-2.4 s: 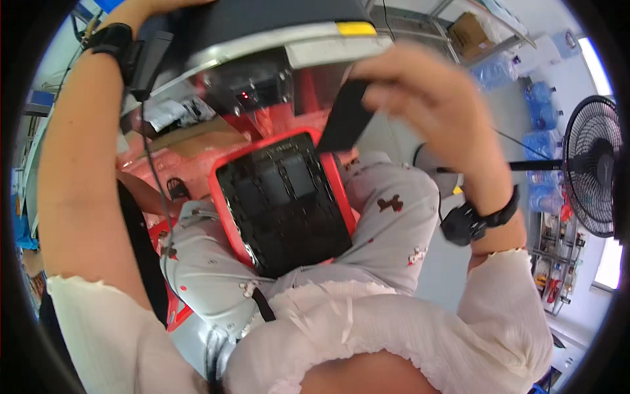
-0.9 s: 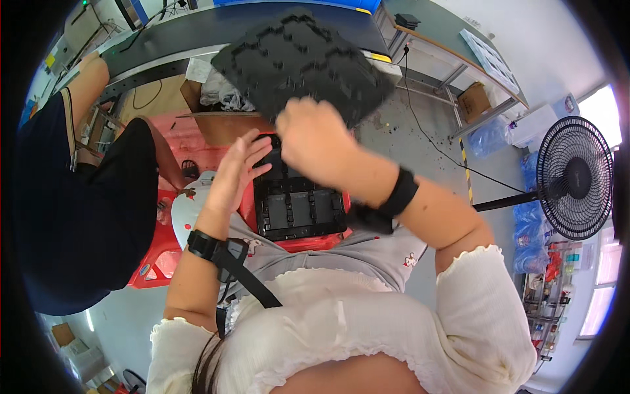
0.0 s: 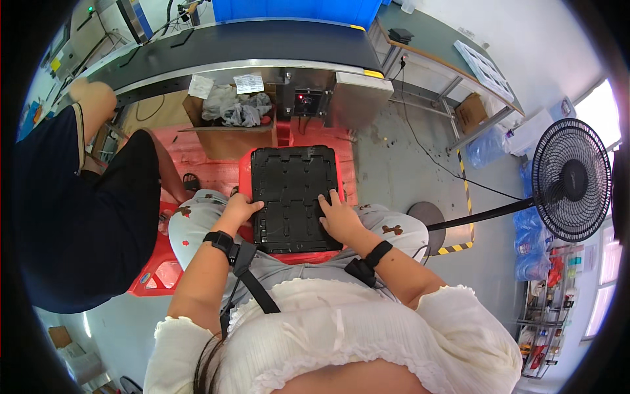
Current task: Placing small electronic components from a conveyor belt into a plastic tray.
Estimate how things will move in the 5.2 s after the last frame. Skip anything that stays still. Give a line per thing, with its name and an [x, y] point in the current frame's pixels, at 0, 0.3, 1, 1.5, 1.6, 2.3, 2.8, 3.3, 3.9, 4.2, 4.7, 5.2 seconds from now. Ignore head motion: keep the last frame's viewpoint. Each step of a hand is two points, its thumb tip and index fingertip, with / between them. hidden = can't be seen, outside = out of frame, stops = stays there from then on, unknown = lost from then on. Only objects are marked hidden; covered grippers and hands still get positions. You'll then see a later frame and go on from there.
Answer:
flat black battery: [182, 38] [182, 38] [182, 38] [182, 38] [182, 38] [356, 24] [295, 152] [290, 165] stops
flat black battery: [129, 57] [129, 57] [129, 57] [129, 57] [129, 57] [272, 27] [285, 29] [267, 159] hidden hidden hidden hidden
flat black battery: hidden hidden [154, 42] [154, 42] [154, 42] [154, 42] [154, 42] [154, 42] [332, 30] [340, 23] [315, 176] [310, 168]
left hand: [263, 201]/[253, 211] [260, 203]/[250, 210] [264, 216]/[255, 222] [258, 215]/[249, 220] [256, 211]/[249, 212] [261, 34]/[271, 18] [272, 38]/[273, 8] [261, 187]/[262, 151] [291, 205]/[295, 179] [294, 196]/[297, 167] [290, 200]/[300, 167] [293, 190]/[300, 169]
right hand: [323, 222]/[322, 195] [327, 207]/[337, 188] [329, 226]/[342, 228] [320, 225]/[339, 227] [325, 223]/[346, 216] [368, 34]/[368, 21] [295, 150]/[287, 138] [303, 92]/[297, 92] [338, 38]/[335, 23] [344, 19]/[344, 10] [312, 168]/[310, 156] [350, 16]/[364, 20]

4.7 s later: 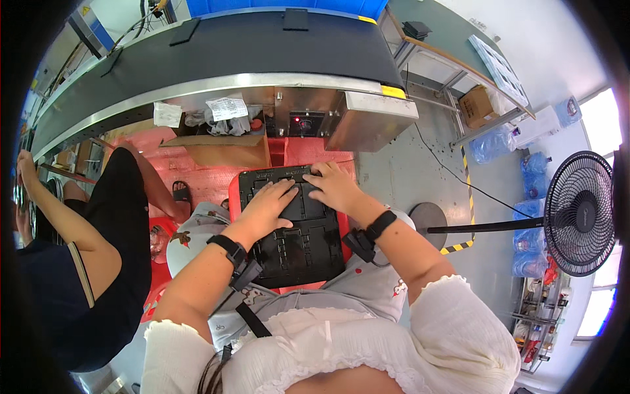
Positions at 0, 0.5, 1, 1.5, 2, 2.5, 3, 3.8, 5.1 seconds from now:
black plastic tray: hidden [72, 107] [72, 107] [72, 107] [72, 107] [72, 107] [72, 107] [72, 107] [289, 226]
flat black battery: [295, 20] [295, 20] [389, 34] [292, 247] [293, 253] [293, 253] [293, 253] [293, 253] hidden
flat black battery: [184, 32] [184, 32] [280, 18] [267, 136] [268, 256] hidden hidden [269, 248] hidden
flat black battery: [110, 62] [110, 62] hidden hidden hidden [332, 24] [363, 82] [316, 240] hidden
left hand: [287, 226]/[296, 190] [290, 226]/[297, 203] [284, 28]/[289, 6] [343, 57]/[320, 28] [268, 271]/[270, 238] [288, 270]/[291, 243] [293, 262]/[294, 237] [270, 258]/[265, 232] [246, 214]/[239, 224]
right hand: [310, 193]/[307, 177] [354, 5]/[370, 10] [400, 25]/[396, 27] [297, 246]/[291, 231] [329, 183]/[321, 170] [325, 12]/[346, 15] [365, 111]/[380, 123] [325, 146]/[323, 115] [316, 256]/[319, 229]

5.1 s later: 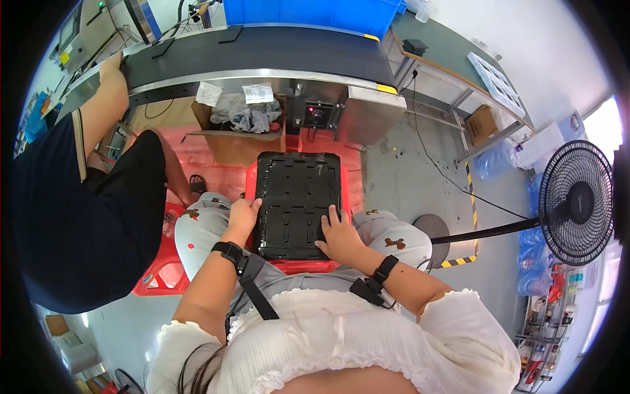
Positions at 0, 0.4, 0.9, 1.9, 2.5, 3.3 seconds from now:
flat black battery: [230, 34] [230, 34] [230, 34] [325, 45] [299, 181] [301, 184]
flat black battery: [162, 47] [162, 47] [162, 47] hidden [278, 160] hidden
flat black battery: hidden [132, 59] [132, 59] [132, 59] [132, 59] [339, 41]
left hand: [260, 198]/[252, 209] [263, 200]/[256, 208] [263, 213]/[255, 218] [306, 47]/[301, 29] [288, 200]/[292, 157] [283, 178]/[285, 152]
right hand: [320, 243]/[325, 218] [333, 218]/[340, 216] [346, 216]/[362, 220] [359, 82]/[354, 67] [312, 186]/[307, 169] [345, 49]/[341, 25]

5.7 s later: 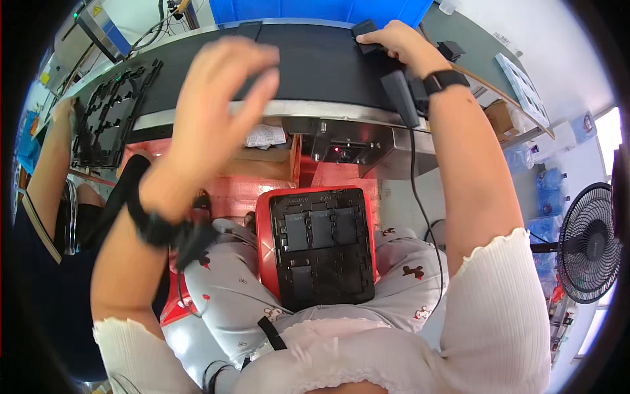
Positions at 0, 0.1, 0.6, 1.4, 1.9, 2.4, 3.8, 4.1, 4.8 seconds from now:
black plastic tray: [113, 113] [113, 113] [113, 113] [113, 113] [113, 113] [307, 239] [318, 250] stops
flat black battery: [367, 36] [368, 36] [350, 266] [344, 267] [345, 267] hidden hidden hidden hidden
flat black battery: [248, 33] [248, 33] [286, 168] [321, 268] [323, 274] hidden hidden hidden hidden
flat black battery: hidden hidden hidden hidden [136, 106] [136, 106] [136, 106] [379, 44] [341, 221]
flat black battery: hidden hidden hidden hidden hidden [103, 119] [103, 119] [103, 119] [302, 63]
left hand: [269, 83]/[267, 57] [273, 29]/outside [321, 69]/[300, 38] [321, 282]/[325, 249] [321, 281]/[332, 254] [246, 250]/[252, 226] [263, 229]/[255, 216] [249, 37]/[264, 9] [304, 84]/[302, 29]
right hand: [358, 40]/[381, 47] [360, 42]/[384, 55] [353, 267]/[361, 273] [350, 269]/[345, 246] [349, 157]/[338, 120] [312, 330]/[296, 321] [392, 201]/[395, 191] [377, 48]/[373, 20] [342, 218]/[339, 201]

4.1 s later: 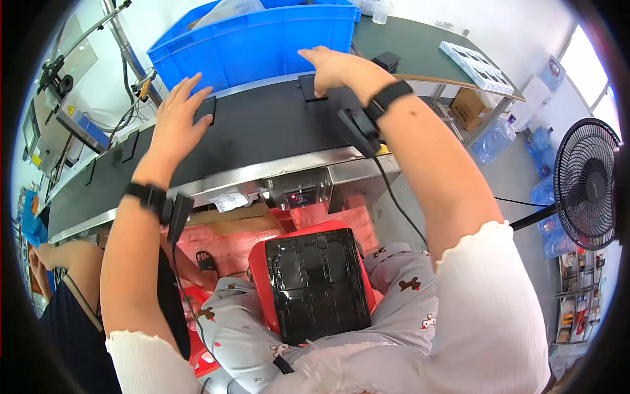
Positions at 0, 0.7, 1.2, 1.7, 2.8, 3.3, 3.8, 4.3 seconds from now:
flat black battery: [312, 88] [315, 256] [307, 263] stops
flat black battery: [205, 110] [239, 125] [288, 267] stops
flat black battery: [130, 146] [130, 146] [130, 146] [130, 146] [310, 239] [329, 252] stops
flat black battery: [90, 172] [90, 172] [90, 172] [90, 172] [256, 101] [300, 304] stops
left hand: [204, 116]/[209, 88] [254, 148]/[241, 99] [293, 284]/[288, 242] [293, 279]/[290, 248] [266, 114]/[265, 84] [307, 322]/[303, 282] [307, 328]/[305, 299] [305, 323]/[304, 304]
right hand: [315, 90]/[306, 64] [319, 252]/[314, 238] [333, 265]/[333, 240] [345, 259]/[349, 237] [325, 244]/[344, 248] [335, 257]/[345, 246] [341, 257]/[325, 234] [311, 70]/[328, 68]

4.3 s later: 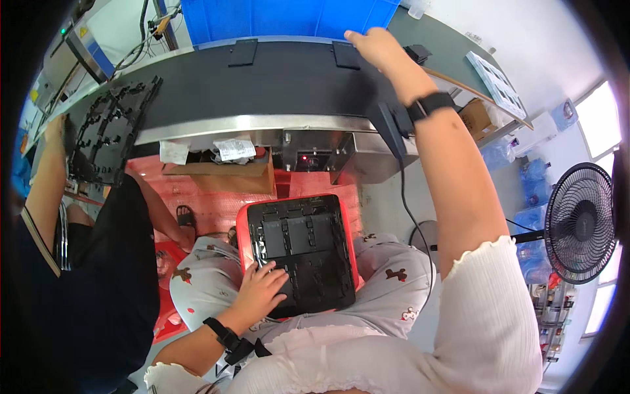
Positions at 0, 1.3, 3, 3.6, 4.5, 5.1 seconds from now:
black plastic tray: [113, 130] [113, 130] [301, 250] [295, 255] stops
flat black battery: [345, 55] [325, 274] hidden hidden hidden hidden
flat black battery: [242, 53] [305, 283] hidden hidden hidden hidden
flat black battery: hidden hidden [209, 101] [209, 101] [378, 113] [298, 236]
flat black battery: hidden hidden [91, 143] [91, 143] [249, 65] [309, 73]
left hand: [283, 298]/[286, 277] [312, 304]/[314, 263] [258, 250]/[251, 252] [262, 268]/[255, 272] [277, 68]/[277, 47] [299, 84]/[304, 48]
right hand: [345, 38]/[361, 42] [328, 277]/[337, 279] [315, 295]/[309, 266] [317, 190]/[299, 155] [397, 119]/[389, 87] [302, 237]/[292, 221]

